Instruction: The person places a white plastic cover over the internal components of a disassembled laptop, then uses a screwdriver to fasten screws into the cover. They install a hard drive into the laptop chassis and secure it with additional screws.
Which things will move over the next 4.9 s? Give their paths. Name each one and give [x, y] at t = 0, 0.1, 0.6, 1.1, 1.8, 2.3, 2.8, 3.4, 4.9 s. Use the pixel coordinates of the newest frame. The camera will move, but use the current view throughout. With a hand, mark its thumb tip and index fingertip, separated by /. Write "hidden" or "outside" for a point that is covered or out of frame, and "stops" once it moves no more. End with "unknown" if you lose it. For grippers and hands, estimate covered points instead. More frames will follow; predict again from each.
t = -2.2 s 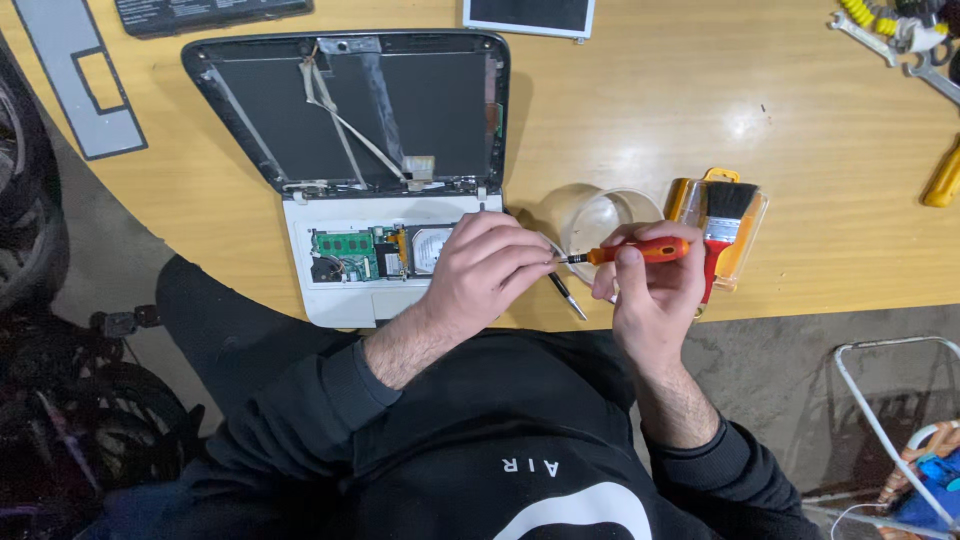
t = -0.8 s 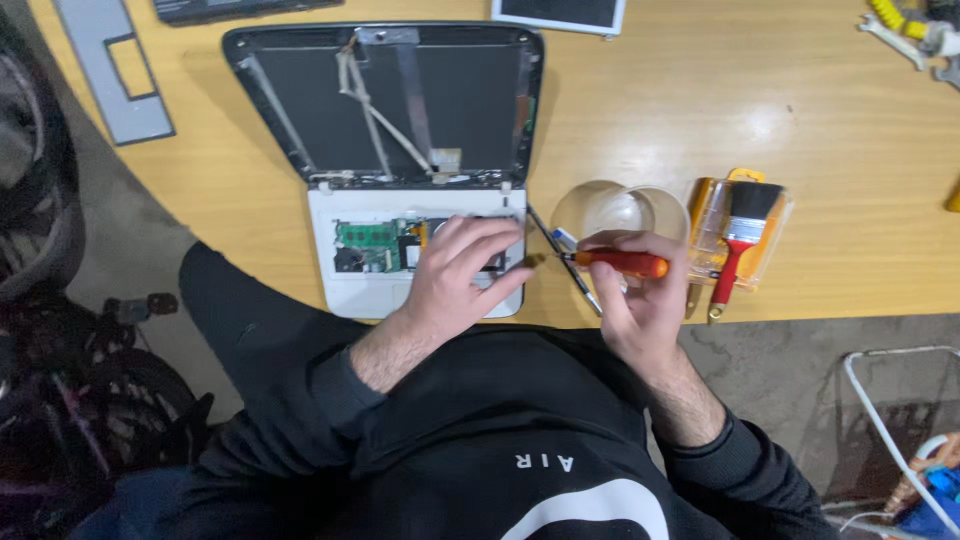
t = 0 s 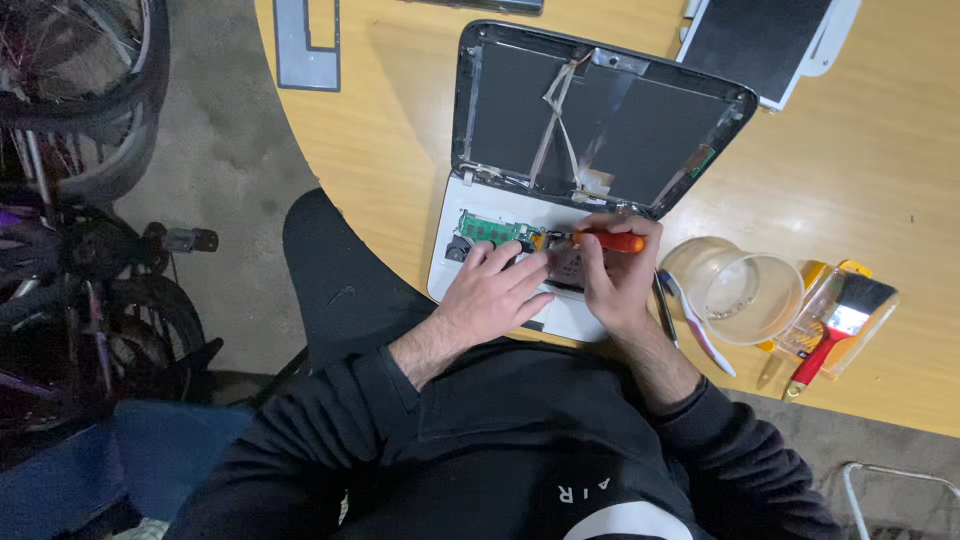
red and orange screwdriver: [603, 240] [603, 239] [596, 242] [592, 243] [587, 245] [582, 240] [566, 239] [546, 236] hidden
right hand: [587, 235]/[612, 232] [584, 233]/[611, 231] [577, 237]/[600, 231] [570, 240]/[592, 231] [562, 243]/[583, 232] [556, 241]/[581, 224] [546, 229]/[575, 232] [566, 244]/[573, 238] [534, 225]/[558, 218]

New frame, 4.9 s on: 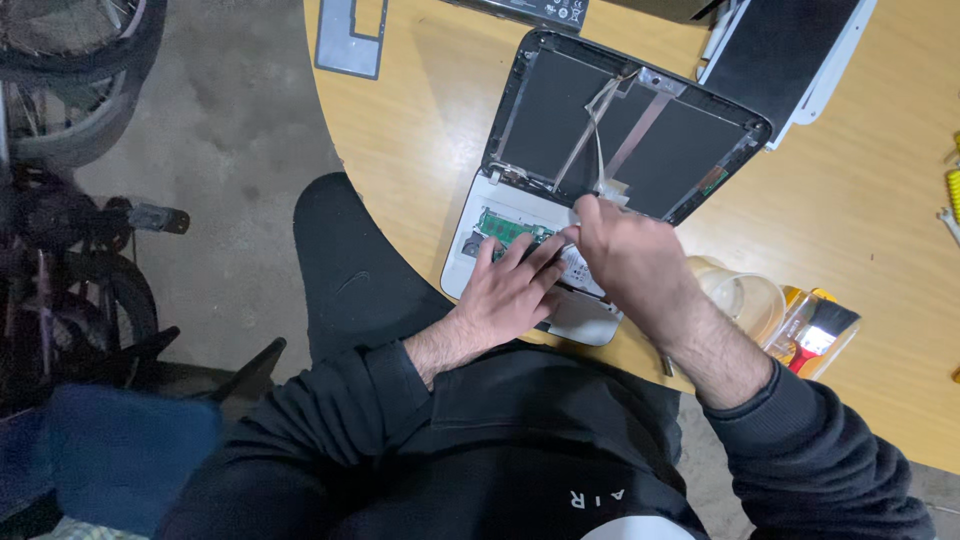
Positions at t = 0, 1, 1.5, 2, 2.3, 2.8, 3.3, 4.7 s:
red and orange screwdriver: hidden hidden hidden hidden hidden [570, 233] [574, 236] [616, 257]
right hand: [568, 224]/[587, 220] [568, 229]/[569, 233] [569, 227]/[577, 234] [571, 226]/[594, 235] [576, 227]/[604, 237] [578, 237]/[596, 241] [579, 238]/[588, 240] [591, 245]/[614, 247]

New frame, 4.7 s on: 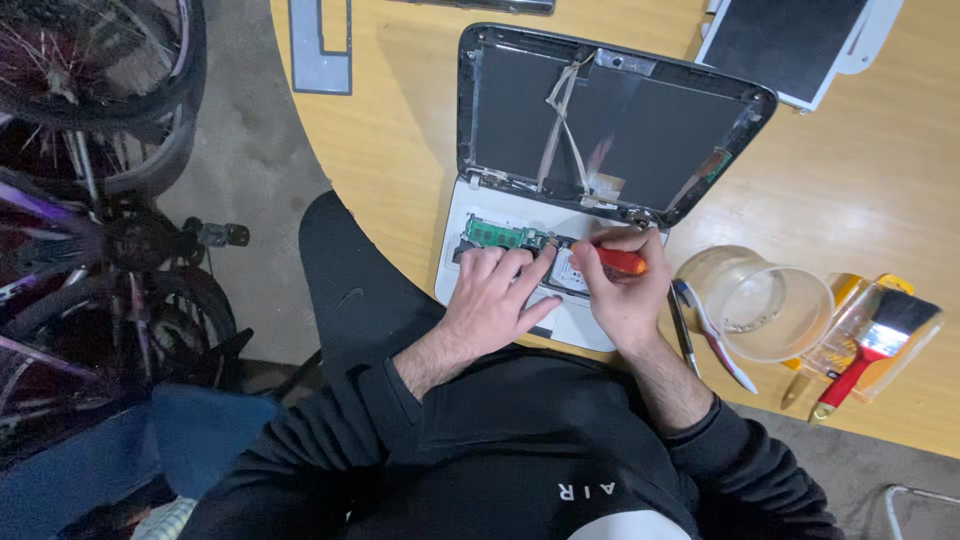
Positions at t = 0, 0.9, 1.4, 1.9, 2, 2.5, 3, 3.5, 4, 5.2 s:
right hand: [581, 247]/[606, 248] [575, 242]/[599, 249] [590, 236]/[612, 246] [588, 243]/[610, 250] [592, 241]/[615, 246] [593, 236]/[634, 227] [580, 239]/[614, 234] stops

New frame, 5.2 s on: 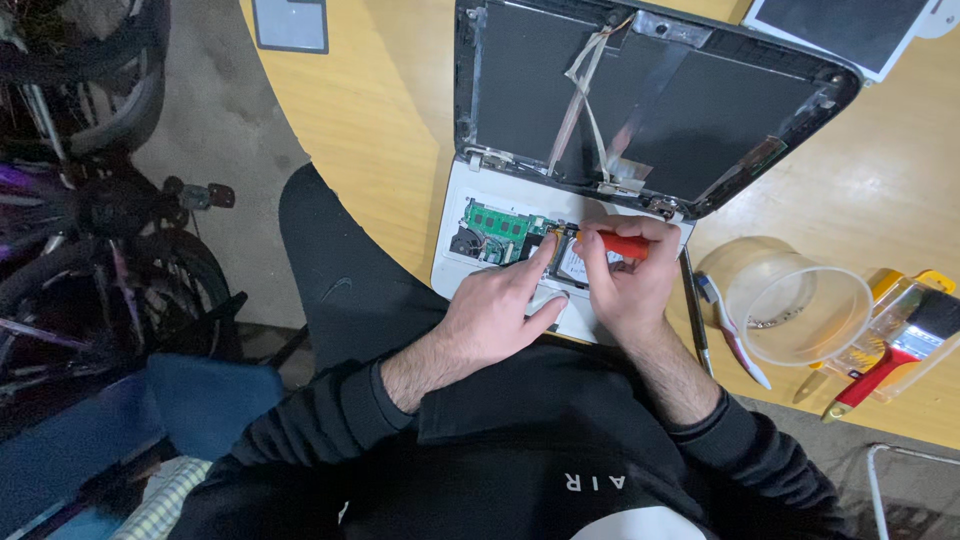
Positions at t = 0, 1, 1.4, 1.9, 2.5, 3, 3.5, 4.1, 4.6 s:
red and orange screwdriver: [615, 243] [614, 247] [619, 247] [622, 246] [617, 244] [621, 246] [616, 245] [616, 246] [635, 246]
right hand: [591, 233]/[626, 231] [587, 231]/[623, 237] [591, 235]/[629, 242] [596, 236]/[631, 242] [585, 231]/[623, 238] [598, 233]/[633, 240] [590, 236]/[628, 241] [585, 229]/[623, 242] [604, 235]/[645, 241]

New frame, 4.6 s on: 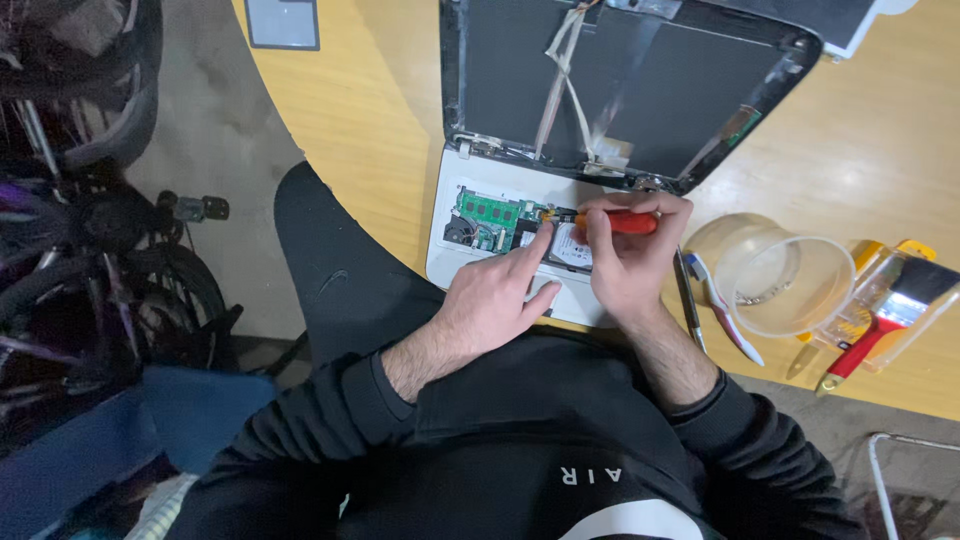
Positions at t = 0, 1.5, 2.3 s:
red and orange screwdriver: [618, 222] [687, 391] [815, 359]
left hand: [556, 285]/[553, 223] [597, 332]/[575, 331] [617, 301]/[635, 263]
right hand: [588, 213]/[627, 216] [683, 383]/[692, 383] [801, 343]/[816, 354]

